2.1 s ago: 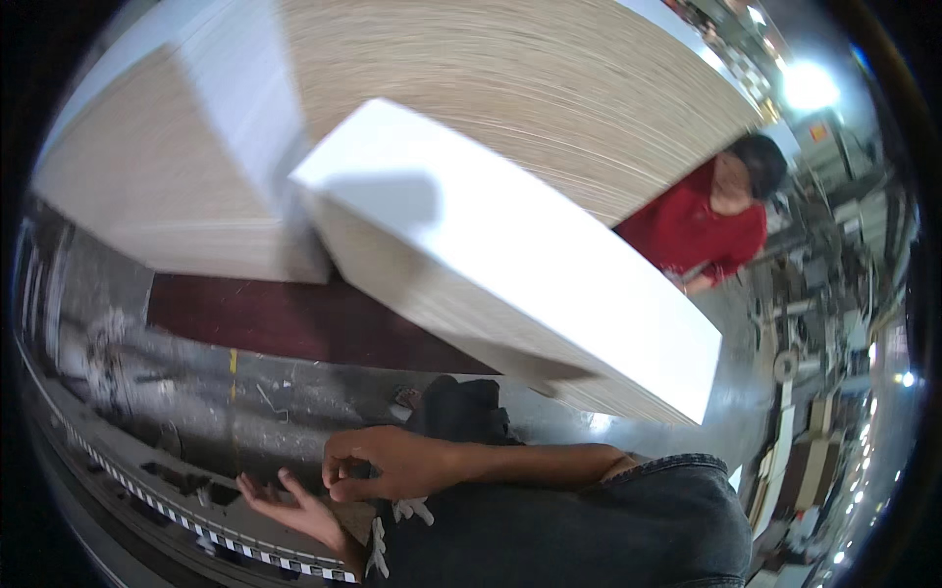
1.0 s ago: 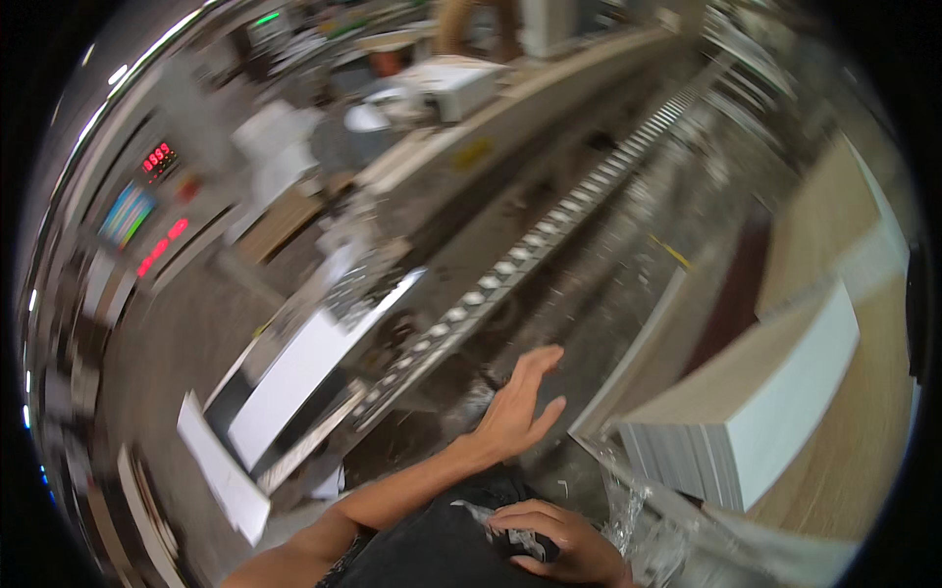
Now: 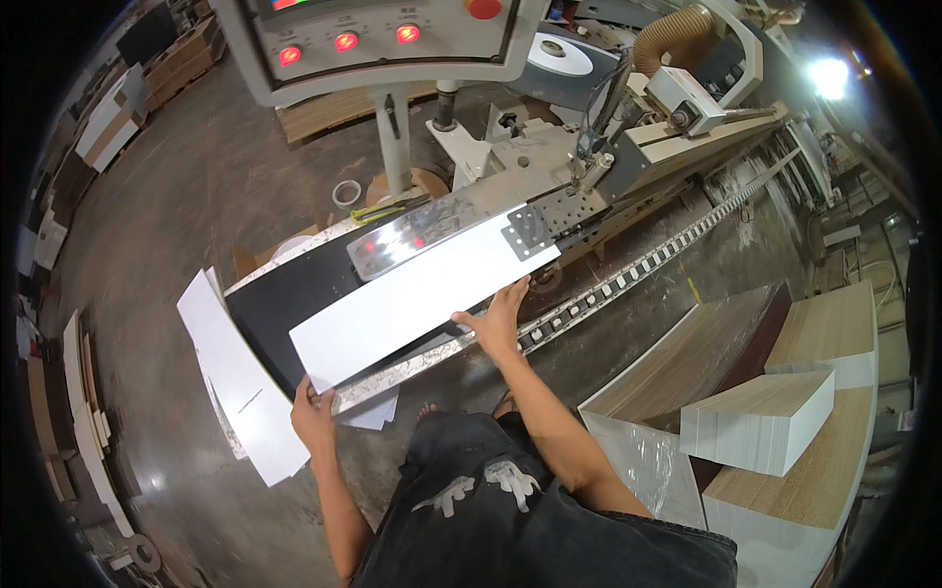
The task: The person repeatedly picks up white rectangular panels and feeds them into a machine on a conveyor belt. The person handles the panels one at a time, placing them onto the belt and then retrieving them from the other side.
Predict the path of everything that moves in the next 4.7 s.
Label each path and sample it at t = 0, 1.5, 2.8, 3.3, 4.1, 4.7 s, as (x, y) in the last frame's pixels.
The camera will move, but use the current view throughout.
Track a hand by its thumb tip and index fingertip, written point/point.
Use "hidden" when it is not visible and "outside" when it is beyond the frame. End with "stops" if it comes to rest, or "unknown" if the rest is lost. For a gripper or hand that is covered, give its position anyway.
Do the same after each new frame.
white rectangular panel: (419, 297) (568, 227) hidden hidden hidden hidden
white rectangular panel: (810, 419) (810, 419) (818, 438) (755, 468) (432, 354) (458, 271)
left hand: (331, 393)/(309, 378) (511, 262)/(485, 249) (768, 461)/(789, 414) (659, 510)/(707, 427) (300, 415)/(290, 396) (352, 387)/(316, 347)
right hand: (449, 315)/(514, 282) (822, 304)/(830, 278) (680, 518)/(687, 512) (764, 460)/(756, 439) (496, 342)/(504, 333) (480, 301)/(540, 272)

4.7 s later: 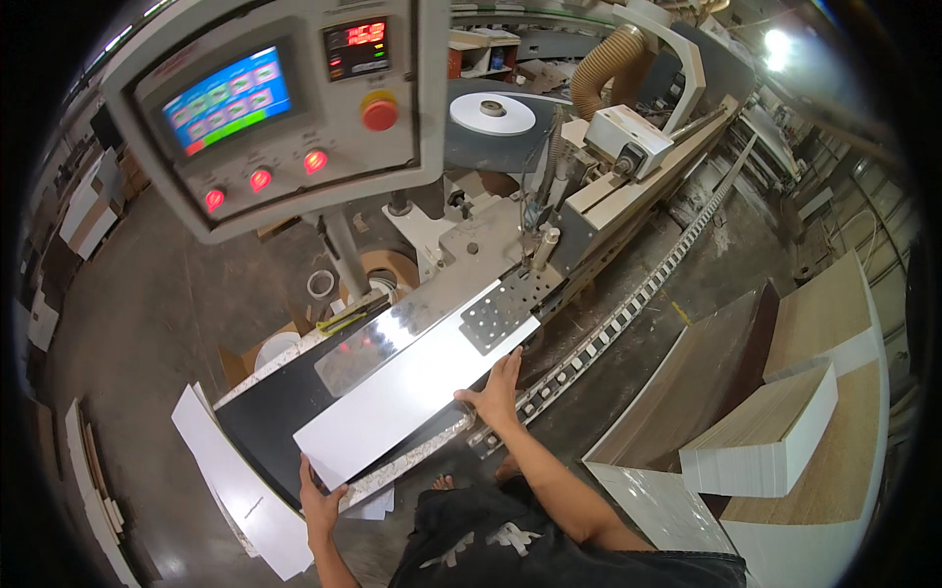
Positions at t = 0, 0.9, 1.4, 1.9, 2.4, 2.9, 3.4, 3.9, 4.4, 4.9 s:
white rectangular panel: (419, 382) (514, 317) (588, 305) (723, 318) hidden hidden hidden hidden hidden hidden
white rectangular panel: (812, 422) (812, 422) (812, 422) (812, 422) (813, 418) (789, 438) (601, 464) (412, 423) (408, 396) (444, 367)
left hand: (346, 489)/(307, 455) (435, 412)/(395, 396) (486, 400)/(482, 373) (705, 486)/(720, 457) (766, 485)/(779, 445) (734, 505)/(743, 449) (460, 520)/(443, 484) (325, 482)/(312, 464) (343, 497)/(310, 475) (353, 472)/(340, 458)
right hand: (454, 394)/(510, 354) (518, 330)/(543, 316) (560, 331)/(528, 331) (616, 480)/(596, 470) (656, 536)/(645, 525) (715, 519)/(704, 498) (628, 468)/(635, 447) (459, 419)/(479, 400) (436, 408)/(471, 375) (473, 386)/(493, 353)

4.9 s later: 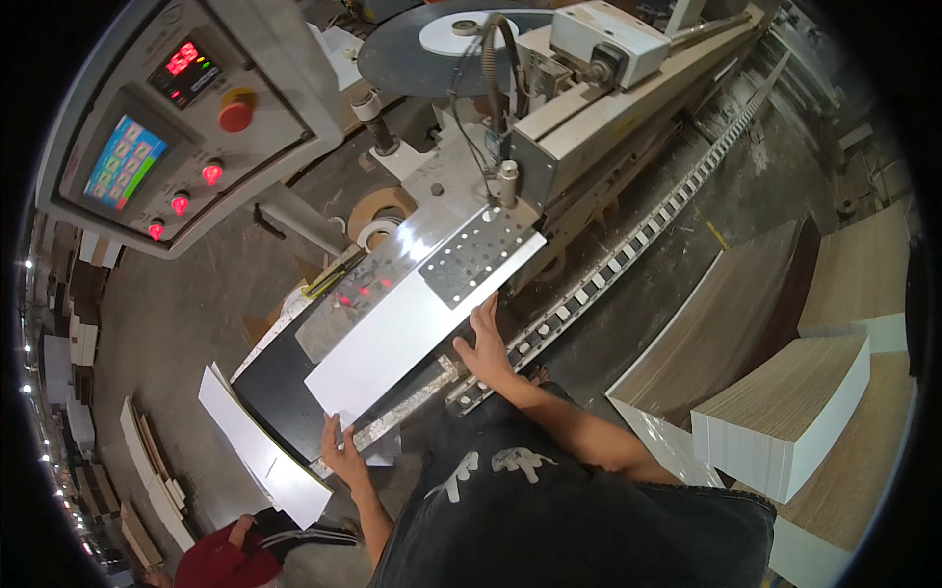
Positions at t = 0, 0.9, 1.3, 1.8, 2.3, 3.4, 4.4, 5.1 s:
white rectangular panel: (412, 326) (521, 254) (673, 279) hidden hidden hidden hidden hidden
white rectangular panel: (832, 416) (832, 416) (832, 416) (836, 411) (788, 445) (416, 418) (409, 333) (509, 262)
left hand: (348, 429)/(335, 417) (461, 337)/(450, 319) (673, 439)/(681, 393) (770, 478)/(794, 434) (683, 516)/(720, 466) (364, 502)/(352, 473) (345, 431)/(339, 412) (426, 338)/(420, 321)
right hand: (455, 338)/(477, 300) (546, 421)/(557, 403) (569, 460)/(582, 431) (630, 501)/(637, 481) (713, 494)/(712, 465) (458, 415)/(466, 413) (444, 346)/(460, 313) (556, 348)/(561, 330)

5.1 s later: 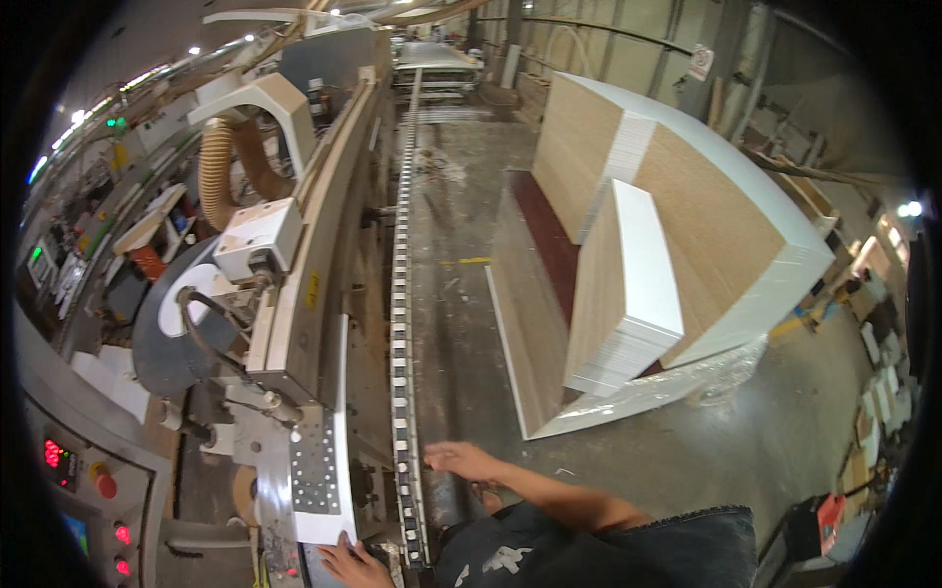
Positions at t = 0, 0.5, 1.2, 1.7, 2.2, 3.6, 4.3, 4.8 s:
white rectangular panel: (339, 448) (405, 270) (405, 270) (405, 270) hidden hidden hidden hidden
white rectangular panel: (646, 253) (646, 253) (642, 257) (612, 343) (443, 567) (328, 540) (341, 452) (376, 379)
left hand: (353, 542)/(339, 536) (501, 473)/(473, 448) (661, 341)/(634, 310) (626, 474)/(595, 428) outside outside (358, 535)/(343, 541) (496, 474)/(477, 449)
right hand: (430, 464)/(423, 450) (502, 492)/(496, 483) (601, 436)/(588, 434) (650, 352)/(623, 350) (470, 541)/(455, 525) (363, 543)/(356, 492) (446, 487)/(448, 461) (510, 507)/(512, 474)

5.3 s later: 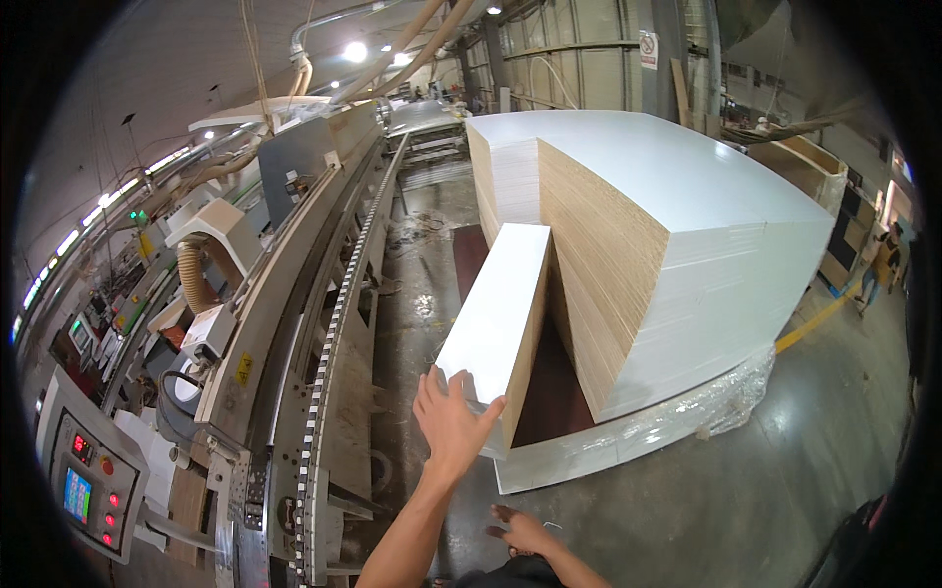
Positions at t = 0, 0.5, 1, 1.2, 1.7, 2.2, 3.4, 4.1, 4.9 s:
white rectangular panel: (500, 301) (467, 348) (332, 540) outside outside (240, 576) (237, 491) (241, 413) hidden
left hand: (502, 404)/(459, 374) (458, 471)/(415, 429) outside outside outside outside (287, 564)/(275, 557) (308, 568)/(338, 547) (512, 435)/(470, 380)
right hand: (485, 531)/(493, 507) (479, 495)/(480, 477) (374, 506)/(378, 496) (332, 556)/(337, 551) (282, 587)/(295, 553) outside/(292, 549) (266, 510)/(273, 526) outside (503, 518)/(498, 497)

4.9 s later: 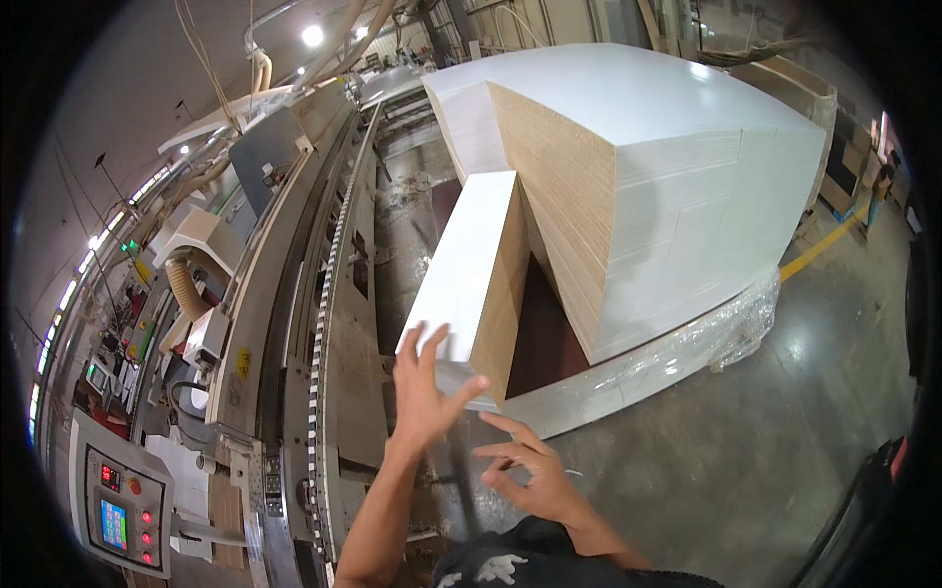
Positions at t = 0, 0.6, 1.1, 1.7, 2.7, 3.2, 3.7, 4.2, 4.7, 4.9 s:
white rectangular panel: (464, 257) (417, 351) (341, 526) (297, 584) (258, 516) (254, 494) (265, 451) (260, 393) hidden hidden
left hand: (490, 384)/(445, 331) (415, 475)/(377, 425) outside outside outside (324, 547)/(301, 552) (317, 571)/(306, 565) (324, 503)/(321, 492) (479, 354)/(438, 322) (473, 361)/(439, 326)
right hand: (484, 474)/(479, 452) (483, 447)/(477, 434) (368, 521)/(366, 507) (324, 562)/(330, 535) (314, 527)/(310, 480) (302, 492)/(316, 492) (282, 459)/(305, 467) (400, 481)/(402, 484) (556, 464)/(554, 457) (573, 457)/(570, 451)

